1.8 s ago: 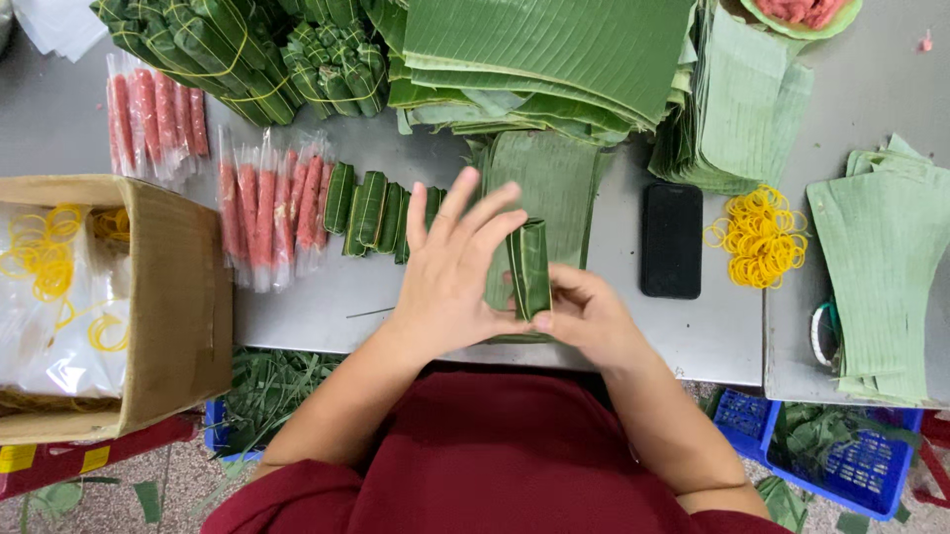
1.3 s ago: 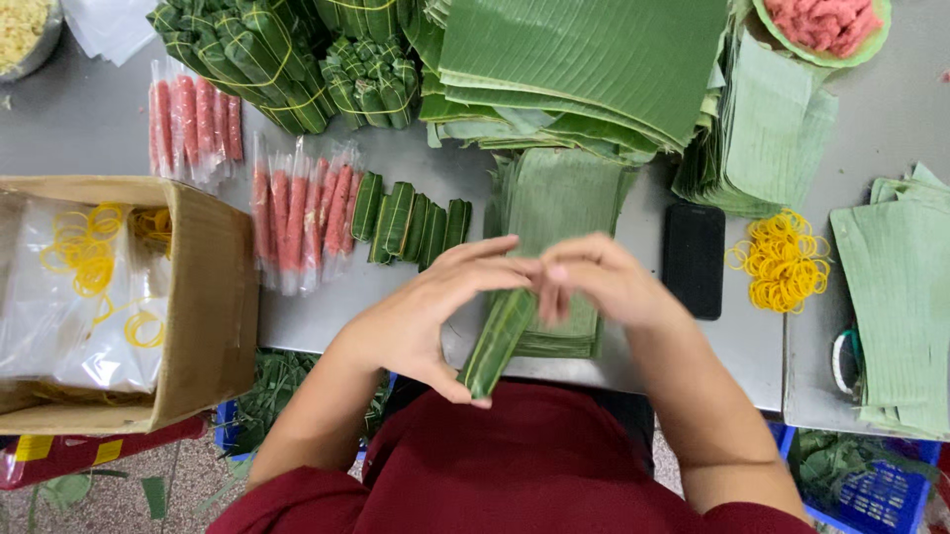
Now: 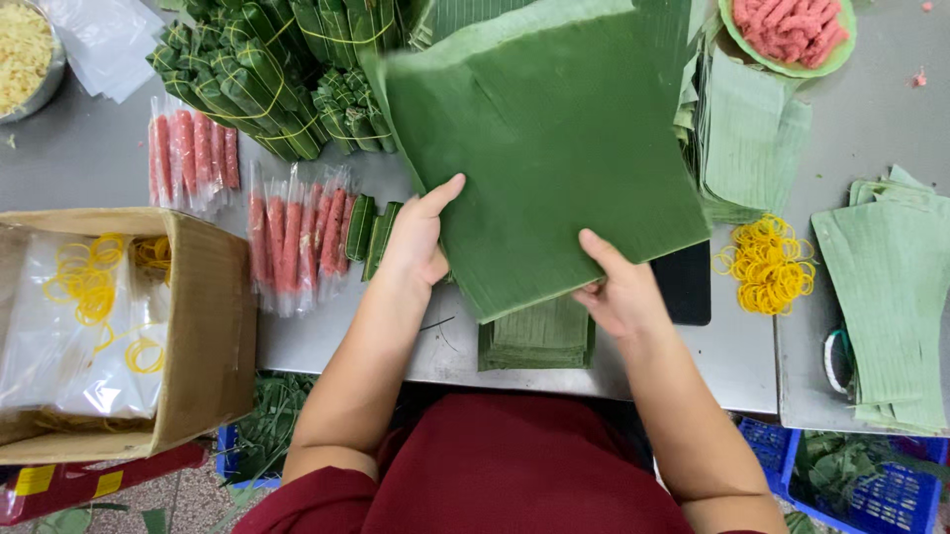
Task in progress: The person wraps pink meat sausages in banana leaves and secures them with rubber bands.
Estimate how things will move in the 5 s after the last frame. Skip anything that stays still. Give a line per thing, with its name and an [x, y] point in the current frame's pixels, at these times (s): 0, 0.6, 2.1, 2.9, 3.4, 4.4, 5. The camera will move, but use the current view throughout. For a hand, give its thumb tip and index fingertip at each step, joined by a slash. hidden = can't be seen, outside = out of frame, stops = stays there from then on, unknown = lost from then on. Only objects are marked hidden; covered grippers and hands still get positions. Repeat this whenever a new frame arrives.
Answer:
dark green banana leaf: [542, 163] [324, 145] [582, 237] [327, 184] [301, 157] [372, 134] [376, 143]
torn dark banana leaf strip: hidden [669, 152] hidden [912, 319] stops
banana leaf with pale ribbed underside: hidden hidden hidden [547, 76] [547, 76] [591, 161] [523, 177]
left hand: [456, 174]/[475, 169] [311, 157]/[342, 142] [547, 245]/[570, 230] [426, 216]/[423, 196] [378, 212]/[382, 186] [437, 184]/[441, 172] [462, 211]/[476, 189]
right hand: [594, 233]/[589, 230] [703, 255]/[688, 288] [641, 210]/[591, 210] [942, 311]/outside [561, 156]/[567, 107] [594, 259]/[591, 274] [536, 305]/[533, 279]

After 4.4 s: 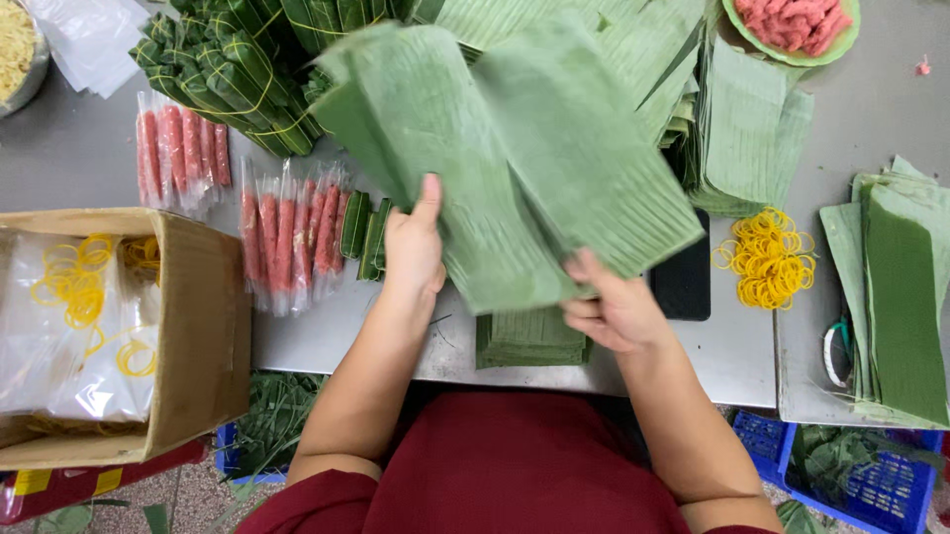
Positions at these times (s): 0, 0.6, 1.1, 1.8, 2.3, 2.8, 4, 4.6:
dark green banana leaf: [364, 133] [367, 143] [199, 184] hidden hidden [465, 180] [418, 164] hidden
banana leaf with pale ribbed underside: [586, 156] [518, 174] [328, 161] [318, 172] [443, 179] hidden [891, 307] [891, 307]
left hand: [431, 182]/[436, 170] [456, 209]/[471, 187] [314, 173]/[335, 153] [262, 204]/[262, 170] [443, 293]/[439, 265] [498, 263]/[511, 233] [463, 205]/[493, 201] [458, 132]/[461, 113]
right hand: [592, 255]/[589, 270] [534, 303]/[531, 276] [749, 264]/[694, 312] [669, 241]/[657, 267] [558, 320]/[545, 292] unknown

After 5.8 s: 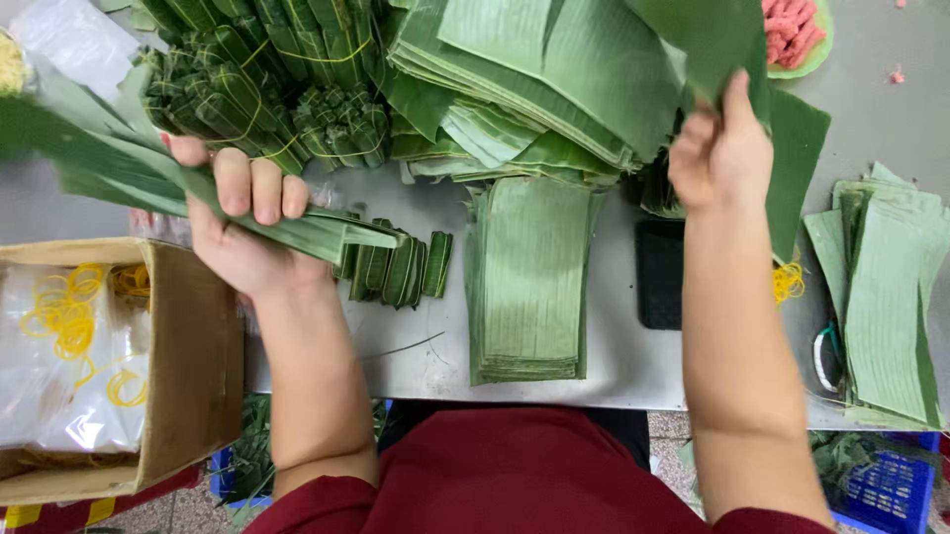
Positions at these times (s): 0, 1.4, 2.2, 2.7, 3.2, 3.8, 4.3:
dark green banana leaf: [193, 185] [500, 371] [517, 254] [525, 244] [525, 244] [528, 246] [528, 235]
broad glossy banana leaf: [705, 44] [544, 91] stops
pink sausage in plastic sleeve: hidden hidden hidden [490, 278] [517, 292] [522, 286] hidden
left hand: [218, 153]/[224, 144] [517, 339]/[511, 329] [277, 242]/[260, 236] [478, 280]/[491, 266] [491, 284]/[476, 295] [514, 309]/[515, 290] [516, 287]/[515, 269]
right hand: [733, 71]/[706, 83] [510, 325]/[538, 308] [501, 313]/[485, 294] [531, 301]/[517, 270] [550, 293]/[563, 306] [538, 310]/[533, 287] [534, 287]/[536, 268]

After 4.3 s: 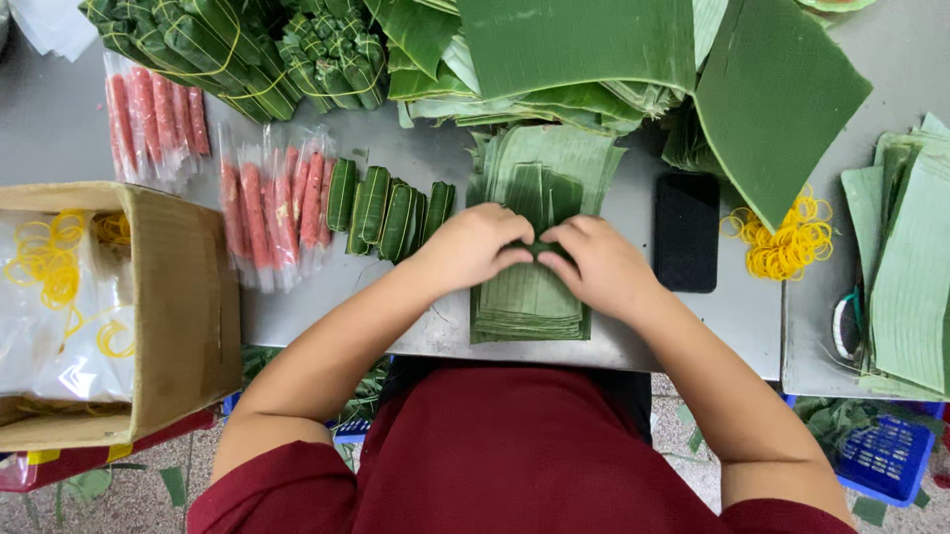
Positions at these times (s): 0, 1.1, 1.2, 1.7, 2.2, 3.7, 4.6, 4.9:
dark green banana leaf: [542, 211] [525, 236] [525, 241] [523, 243] hidden hidden hidden hidden
banana leaf wrapper for a sausage roll: [546, 151] [546, 151] [546, 151] [540, 226] [529, 245] [538, 169] [601, 305] [624, 334]
left hand: [526, 264]/[525, 245] [492, 319]/[518, 283] [492, 318]/[517, 286] [507, 285]/[519, 266] [523, 243]/[517, 229] [521, 204]/[517, 176] [541, 284]/[559, 262] [563, 295]/[582, 274]
right hand: [545, 265]/[548, 245] [539, 256]/[541, 227] [541, 266]/[541, 236] [549, 307]/[545, 245] [533, 271]/[536, 242] [540, 208]/[541, 179] [562, 337]/[555, 272] [568, 353]/[567, 270]

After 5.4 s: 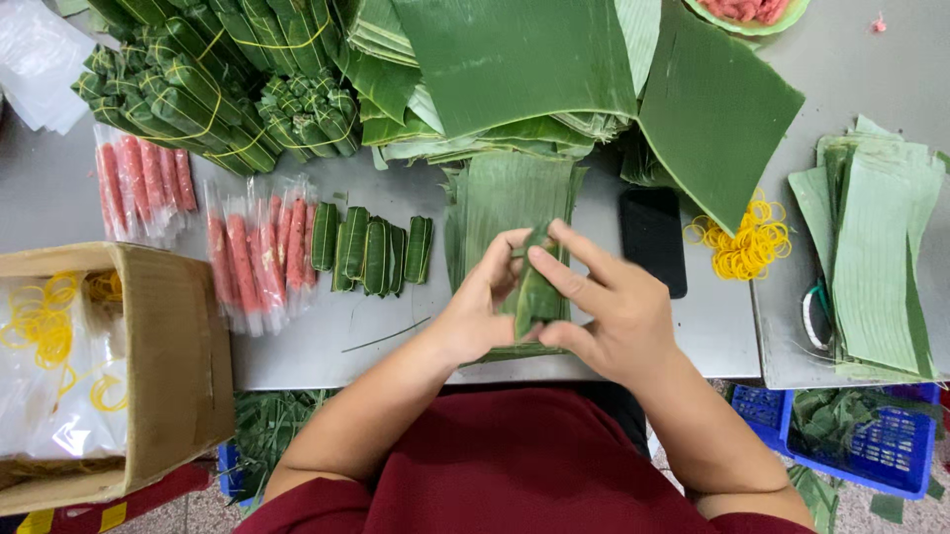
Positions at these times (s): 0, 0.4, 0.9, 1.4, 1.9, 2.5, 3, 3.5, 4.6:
banana leaf wrapper for a sausage roll: [540, 285] [554, 315] [564, 287] [589, 331] [584, 314] [531, 289] [460, 266] [435, 291] [318, 260]
yellow rubber band: hidden hidden hidden hidden hidden [544, 251] [461, 270] [435, 293] [318, 260]
left hand: [546, 329]/[549, 232] [544, 328]/[575, 275] [560, 353]/[564, 260] [556, 361]/[606, 304] [578, 369]/[579, 263] [528, 350]/[544, 234] [479, 321]/[458, 211] [484, 324]/[395, 231] [349, 307]/[314, 218]
right hand: [541, 332]/[542, 262] [556, 331]/[548, 308] [587, 293]/[572, 278] [615, 316]/[601, 303] [675, 251]/[677, 238] [562, 269]/[566, 265] [493, 333]/[501, 329] [555, 285]/[500, 268] [540, 162]/[537, 134]

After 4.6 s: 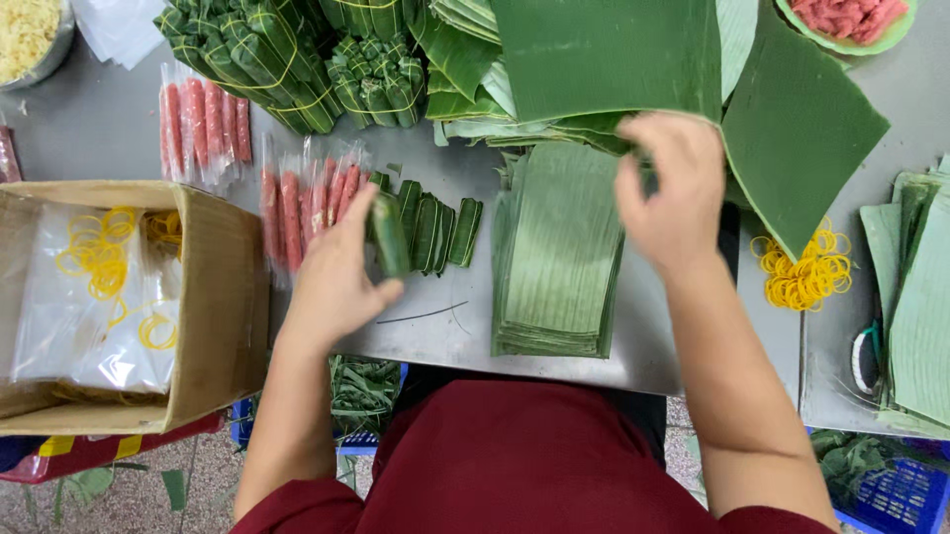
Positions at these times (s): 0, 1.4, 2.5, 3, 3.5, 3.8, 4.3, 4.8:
large angular dark banana leaf: [799, 131] [799, 131] [721, 228] [698, 174] [696, 110] [693, 31] stops
broad glossy banana leaf: [612, 56] [505, 178] [491, 143] [456, 195] [292, 183] [466, 181] [565, 160] [498, 208]
banana leaf wrapper for a sausage roll: [389, 237] hidden [407, 224] stops
yellow rubber band: [389, 237] hidden [407, 224] stops
left hand: [405, 287]/[385, 195] [463, 194]/[485, 166] [484, 178]/[497, 147] [407, 212]/[410, 160] [245, 203]/[239, 146] [450, 226]/[458, 195] [474, 194]/[542, 192] [438, 166]/[463, 151]
right hand: [622, 169]/[626, 140] [631, 217]/[566, 216] [566, 253]/[553, 233] [618, 267]/[669, 206] unknown

